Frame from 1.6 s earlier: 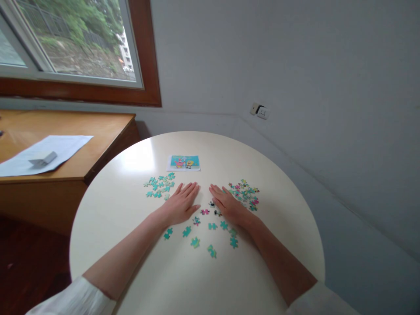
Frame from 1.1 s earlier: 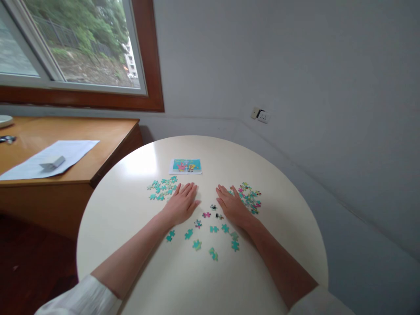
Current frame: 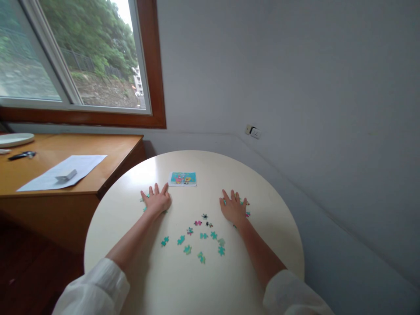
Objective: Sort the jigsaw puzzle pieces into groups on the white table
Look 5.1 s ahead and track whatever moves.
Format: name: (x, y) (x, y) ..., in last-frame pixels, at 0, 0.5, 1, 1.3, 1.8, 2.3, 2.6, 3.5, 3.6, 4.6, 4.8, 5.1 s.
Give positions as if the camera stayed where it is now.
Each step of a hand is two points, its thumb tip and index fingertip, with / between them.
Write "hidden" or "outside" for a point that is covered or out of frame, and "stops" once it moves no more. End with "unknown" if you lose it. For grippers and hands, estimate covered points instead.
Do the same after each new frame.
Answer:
pile of teal puzzle pieces: (152, 201) (147, 208) (140, 217) (146, 216) (143, 212) (147, 211) (149, 211) (163, 209) (163, 209) (164, 210) (163, 210) (159, 214)
pile of multicolored puzzle pieces: (239, 207) (246, 218) (253, 223) (251, 219) (248, 215) (248, 215) (246, 213) (242, 208) (242, 208) (238, 208) (245, 211) (245, 214)
right hand: (222, 199)/(224, 190) (229, 207)/(230, 197) (233, 212)/(234, 202) (233, 227)/(235, 210) (234, 218)/(236, 206) (235, 216)/(242, 202) (235, 216)/(241, 204) (231, 207)/(238, 197) (232, 206)/(239, 196) (237, 209)/(233, 207) (235, 216)/(230, 211) (219, 255)/(211, 235)

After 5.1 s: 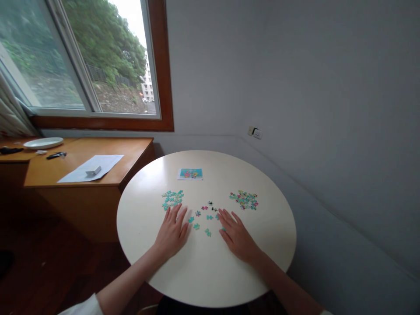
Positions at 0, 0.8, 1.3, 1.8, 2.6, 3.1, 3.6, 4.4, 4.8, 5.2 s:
left hand: (186, 222)/(188, 209) (205, 255)/(208, 229) (204, 253)/(206, 227) (227, 259)/(226, 231) (218, 255)/(215, 226) (198, 241)/(198, 219) (186, 226)/(183, 207) (186, 238)/(185, 215) (200, 262)/(203, 229) (191, 247)/(192, 220)
right hand: (222, 229)/(216, 214) (210, 246)/(206, 221) (200, 246)/(198, 224) (226, 219)/(222, 205) (220, 222)/(214, 210) (219, 223)/(213, 210) (215, 227)/(211, 212) (204, 240)/(200, 223) stops

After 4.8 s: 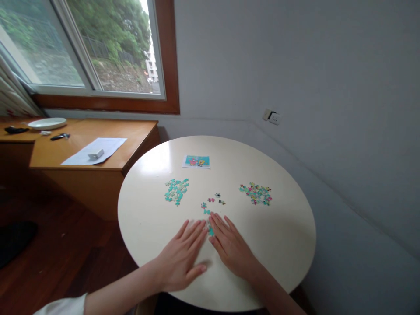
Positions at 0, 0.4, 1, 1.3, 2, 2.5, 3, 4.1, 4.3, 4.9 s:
left hand: (204, 263)/(209, 227) (194, 245)/(196, 215) (192, 228)/(194, 204) (216, 284)/(222, 240) (185, 230)/(185, 206) (218, 272)/(221, 234) (180, 225)/(180, 202) (202, 227)/(201, 204) (202, 220)/(200, 198) (207, 249)/(211, 220)
right hand: (210, 238)/(206, 218) (210, 238)/(206, 218) (211, 237)/(207, 216) (215, 232)/(212, 210) (216, 233)/(212, 211) (218, 231)/(215, 210) (212, 236)/(207, 217) (220, 230)/(219, 207) unknown

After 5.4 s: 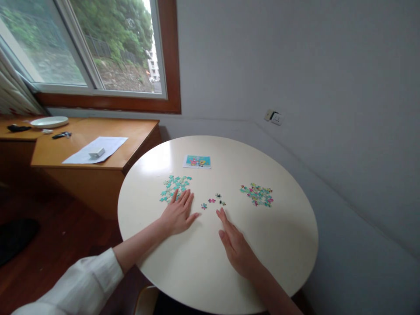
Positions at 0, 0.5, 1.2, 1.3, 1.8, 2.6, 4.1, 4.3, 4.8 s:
pile of teal puzzle pieces: (175, 186) (176, 188) (176, 188) (176, 188) (176, 188) (176, 188) (183, 181) (187, 180) (192, 182)
blue and pink puzzle piece: (204, 207) (204, 207) (205, 214) (209, 216) (246, 209) hidden hidden hidden hidden
left hand: (200, 215)/(195, 196) (198, 225)/(197, 204) (197, 232)/(197, 209) (197, 232)/(197, 209) (198, 233)/(198, 209) (196, 231)/(197, 208) (196, 183)/(193, 174) (200, 184)/(198, 175) (195, 181)/(197, 174)
right hand: (220, 231)/(218, 209) (215, 231)/(214, 213) (203, 224)/(202, 206) (207, 226)/(206, 208) (242, 217)/(245, 202) (229, 194)/(229, 183) (246, 196)/(245, 186) (246, 198)/(244, 187) (250, 199)/(246, 188)

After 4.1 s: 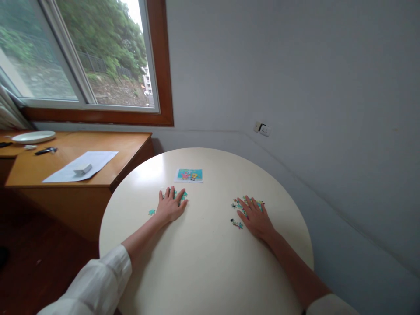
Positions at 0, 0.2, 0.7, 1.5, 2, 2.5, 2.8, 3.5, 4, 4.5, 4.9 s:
pile of teal puzzle pieces: (173, 198) (178, 197) (182, 200) (179, 198) (175, 212) (159, 270) stops
pile of multicolored puzzle pieces: (248, 207) (248, 208) (246, 215) (246, 216) (257, 239) (266, 272) (276, 305) hidden hidden hidden hidden
left hand: (187, 200)/(184, 189) (192, 200)/(190, 190) (186, 197)/(188, 190) (178, 201)/(171, 188) (182, 216)/(175, 201) (194, 251)/(187, 229) (198, 272)/(190, 245) outside/(204, 283) outside/(213, 305) outside/(211, 304) outside/(211, 310)
right hand: (239, 211)/(238, 200) (238, 213)/(237, 201) (242, 215)/(239, 202) (231, 223)/(230, 207) (236, 220)/(237, 205) (239, 228)/(241, 214) (242, 233)/(245, 215) (240, 265)/(244, 239) unknown

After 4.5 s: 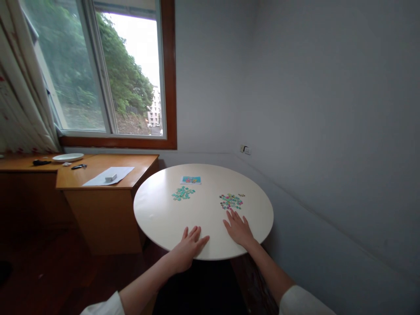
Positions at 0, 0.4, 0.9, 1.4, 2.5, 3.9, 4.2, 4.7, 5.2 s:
left hand: (186, 260)/(207, 237) (185, 262)/(207, 239) (186, 268)/(209, 242) (186, 280)/(210, 250) (189, 292)/(212, 261) (205, 226)/(210, 223) stops

